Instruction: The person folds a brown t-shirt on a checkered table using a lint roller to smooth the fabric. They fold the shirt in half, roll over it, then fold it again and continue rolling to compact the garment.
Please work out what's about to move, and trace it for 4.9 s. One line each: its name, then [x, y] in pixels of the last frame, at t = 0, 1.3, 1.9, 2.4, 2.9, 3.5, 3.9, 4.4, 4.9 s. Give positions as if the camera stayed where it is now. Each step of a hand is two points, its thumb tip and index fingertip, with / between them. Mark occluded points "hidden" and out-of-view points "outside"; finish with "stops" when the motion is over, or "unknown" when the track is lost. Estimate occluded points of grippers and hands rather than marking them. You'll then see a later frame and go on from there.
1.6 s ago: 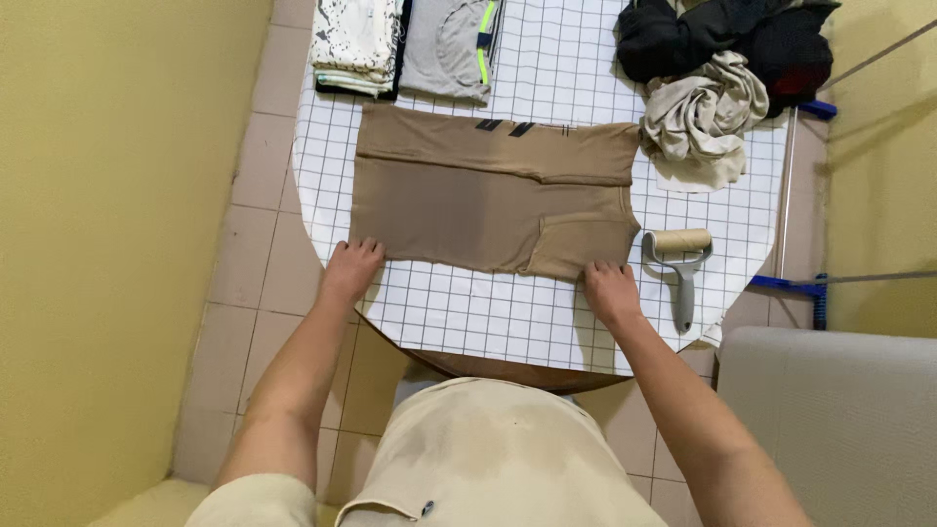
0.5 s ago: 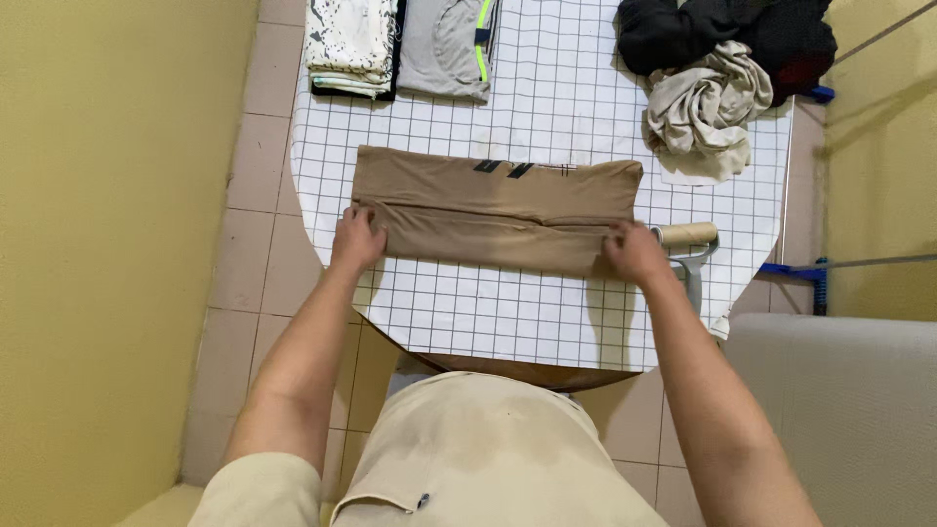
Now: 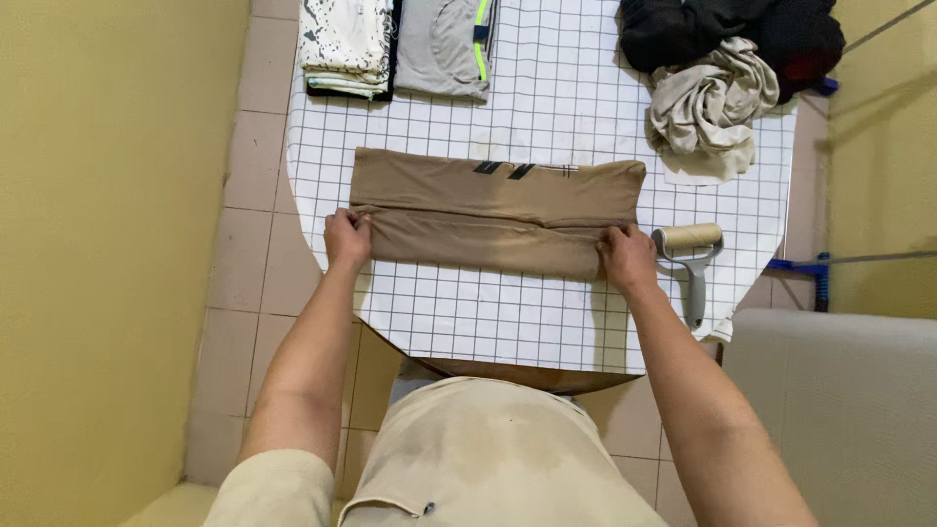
lint roller with gray handle: [693, 263] [693, 263] [693, 263] [693, 263] [663, 291] [634, 281] [632, 267] [635, 256] [635, 280]
left hand: [369, 217]/[354, 219] [433, 251]/[392, 211] [532, 312]/[537, 272] [548, 307]/[553, 270] [569, 302]/[567, 263] stops
right hand: [600, 245]/[605, 236] [558, 278]/[565, 242] [602, 268]/[611, 237] [656, 295]/[697, 279] [649, 325]/[674, 295] [629, 291]/[638, 260] [627, 276]/[638, 248] [626, 270]/[639, 241] [630, 296]/[639, 269]

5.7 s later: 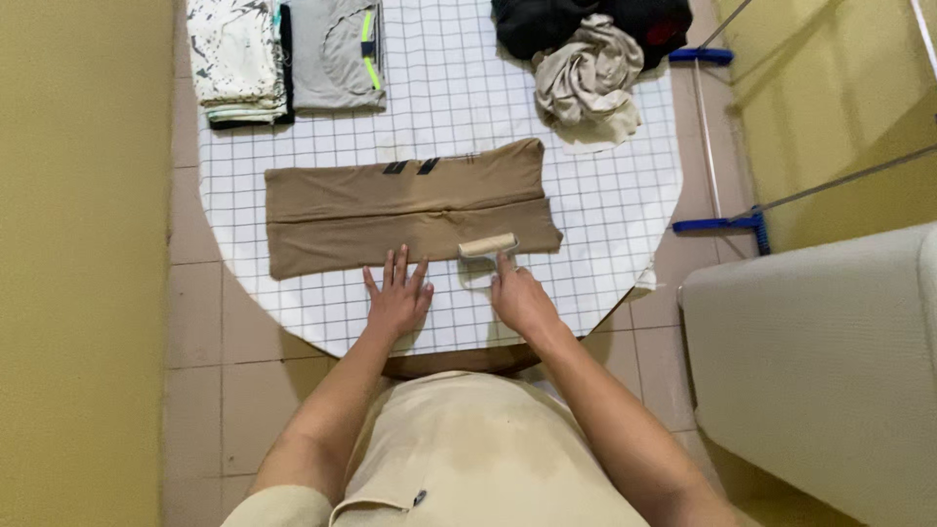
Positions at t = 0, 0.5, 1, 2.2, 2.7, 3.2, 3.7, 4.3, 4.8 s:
lint roller with gray handle: [496, 268] [495, 264] [485, 239] [488, 266] [470, 271] [433, 277] [429, 256] [429, 259] [425, 245]
left hand: [431, 287]/[424, 256] [413, 295]/[406, 261] [412, 296]/[406, 259] [411, 299]/[406, 261] [408, 298]/[403, 260] [387, 296]/[393, 268] [371, 296]/[366, 259] [371, 302]/[367, 260] [373, 303]/[368, 259]
right hand: [497, 278]/[505, 250] [492, 266]/[500, 239] [485, 256]/[496, 229] [490, 271]/[499, 249] [468, 278]/[481, 249] [429, 288]/[440, 262] [425, 270]/[438, 244] [426, 267]/[439, 237] [422, 261]/[434, 229]

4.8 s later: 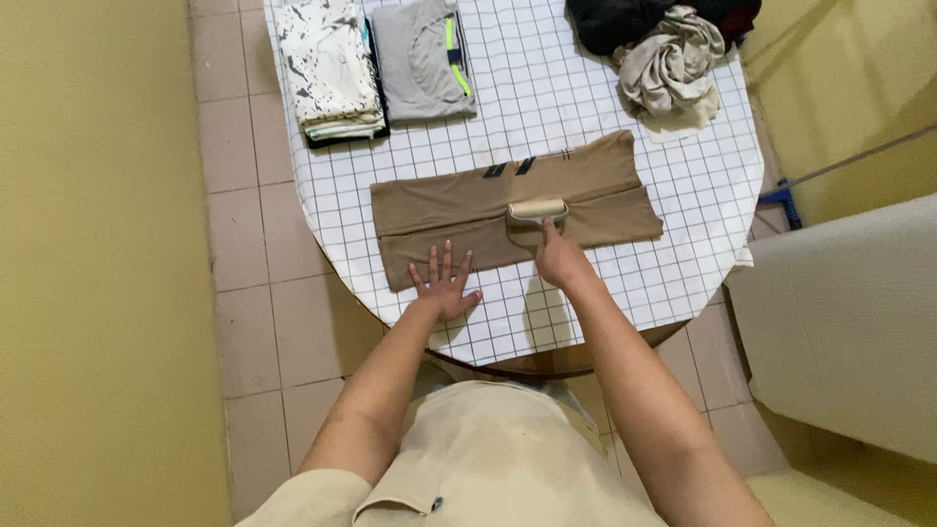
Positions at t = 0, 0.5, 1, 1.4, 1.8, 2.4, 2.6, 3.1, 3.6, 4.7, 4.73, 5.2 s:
lint roller with gray handle: [546, 231] [552, 251] [556, 262] [557, 259] [510, 275] [500, 274] [490, 246] [491, 252] [490, 245] [498, 271] [498, 274] [458, 288]
left hand: [482, 295]/[468, 253] [483, 293]/[469, 251] [483, 290]/[468, 249] [481, 292]/[470, 249] [455, 299]/[434, 259] [453, 300]/[430, 260] [453, 301]/[431, 261] [452, 300]/[430, 260] [453, 300]/[430, 261] [451, 300]/[431, 259] [449, 301]/[430, 260] [426, 304]/[405, 261]
right hand: [547, 246]/[549, 216] [556, 263]/[556, 233] [559, 271]/[557, 243] [557, 275]/[560, 247] [516, 289]/[517, 261] [495, 280]/[498, 249] [489, 267]/[494, 237] [487, 266]/[493, 236] [489, 264]/[495, 230] [494, 288]/[502, 256] [494, 288]/[502, 259] [453, 303]/[461, 276]

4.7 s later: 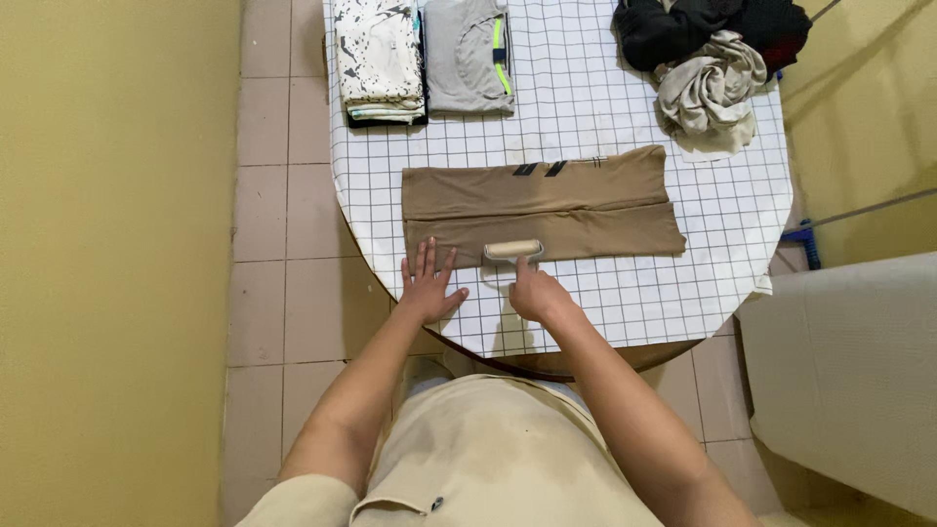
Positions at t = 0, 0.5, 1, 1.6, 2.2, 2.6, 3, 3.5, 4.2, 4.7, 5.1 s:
lint roller with gray handle: [520, 269] [479, 277] [466, 260] [463, 248] [466, 264] [467, 266] [470, 273] [443, 274] [445, 250] [443, 238] [446, 249]
left hand: [466, 291]/[452, 249] [444, 292]/[428, 248] [443, 293]/[425, 250] [443, 293]/[426, 251] [443, 293]/[425, 250] [444, 290]/[427, 247] [447, 280]/[427, 253] [458, 296]/[434, 270] [451, 257]/[429, 240] [450, 248]/[427, 232] [451, 258]/[427, 242]
right hand: [514, 283]/[524, 256] [474, 291]/[483, 266] [460, 273]/[469, 243] [459, 268]/[468, 234] [459, 281]/[470, 251] [458, 291]/[472, 258] [453, 280]/[472, 260] [493, 254]/[497, 235] [500, 277]/[504, 226] stops

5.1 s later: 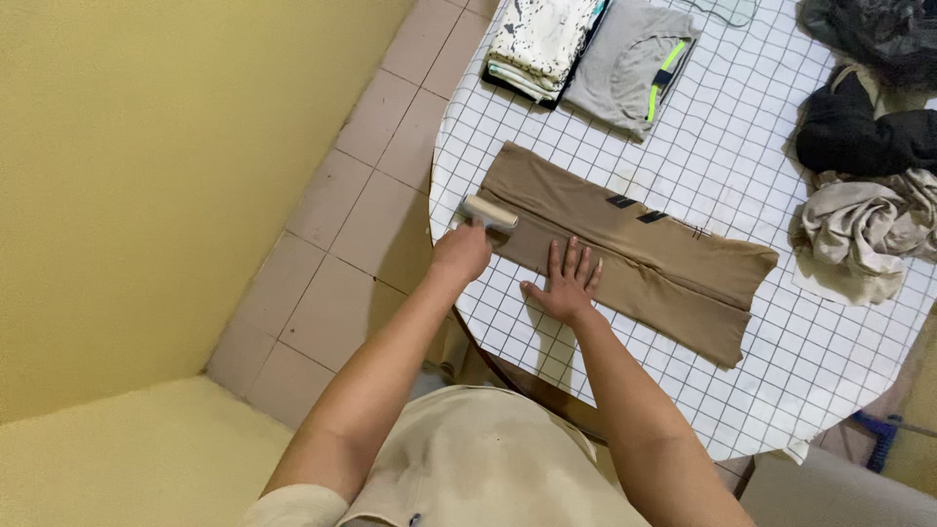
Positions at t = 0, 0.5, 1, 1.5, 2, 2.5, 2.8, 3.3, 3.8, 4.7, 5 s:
brown t-shirt: [619, 253] [619, 253] [619, 253] [619, 253] [619, 253] [619, 253] [619, 253] [627, 254] [648, 266] stops
lint roller with gray handle: [479, 234] [471, 248] [483, 270] [662, 324] [764, 383] [782, 384] stops
left hand: [483, 245]/[471, 217] [477, 260]/[467, 244] [489, 279]/[474, 259] [638, 359]/[640, 322] [610, 332]/[625, 303] [508, 270]/[507, 240] [473, 242]/[464, 217] [480, 237]/[469, 232] [557, 269]/[554, 255] [585, 292]/[589, 257] [596, 302]/[598, 267]
right hand: [521, 286]/[556, 243] [522, 285]/[557, 242] [569, 268]/[569, 262] [645, 335]/[639, 328] [760, 395]/[761, 389] [627, 279]/[633, 266] [500, 183]/[522, 176] [499, 171]/[519, 153] [601, 193]/[605, 190] [611, 283]/[618, 260] [705, 351]/[733, 346]

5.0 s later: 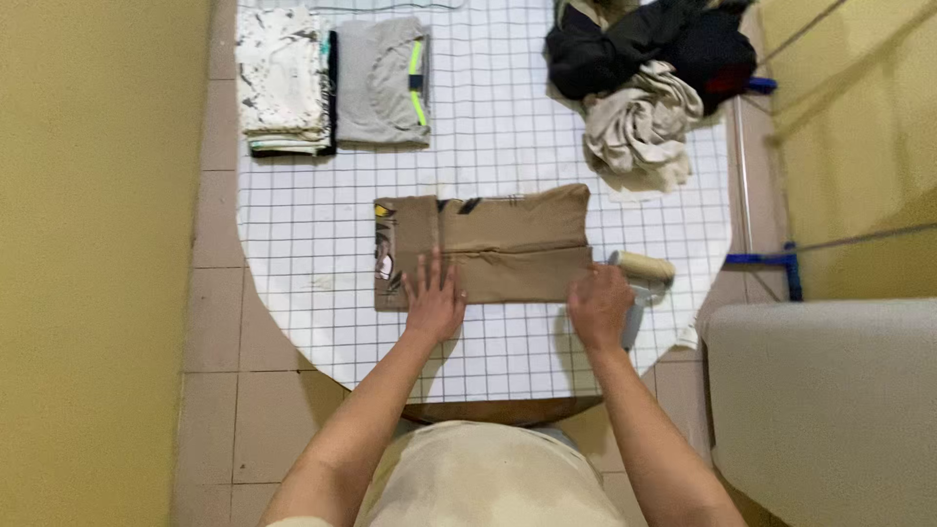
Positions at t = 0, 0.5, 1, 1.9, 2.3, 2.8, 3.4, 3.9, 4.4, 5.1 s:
lint roller with gray handle: [638, 293] [633, 277] [446, 268] [371, 232] [375, 228] [372, 250] [373, 246] [384, 255] [409, 229] [418, 215]
left hand: [464, 294]/[451, 262] [459, 299]/[458, 276] [458, 318]/[442, 286] [385, 239]/[370, 222] [389, 241]/[372, 219] [382, 257]/[372, 240] [383, 263]/[368, 237] [392, 262]/[386, 249] [421, 244]/[407, 221] [431, 229]/[413, 207]
right hand: [572, 285]/[591, 268] [618, 287]/[628, 300] [439, 286]/[452, 295] [432, 295]/[431, 252] [428, 294]/[430, 250] [432, 293]/[433, 249] [433, 290]/[434, 245] [478, 269]/[488, 235] [500, 278]/[526, 241] [505, 276]/[530, 239]

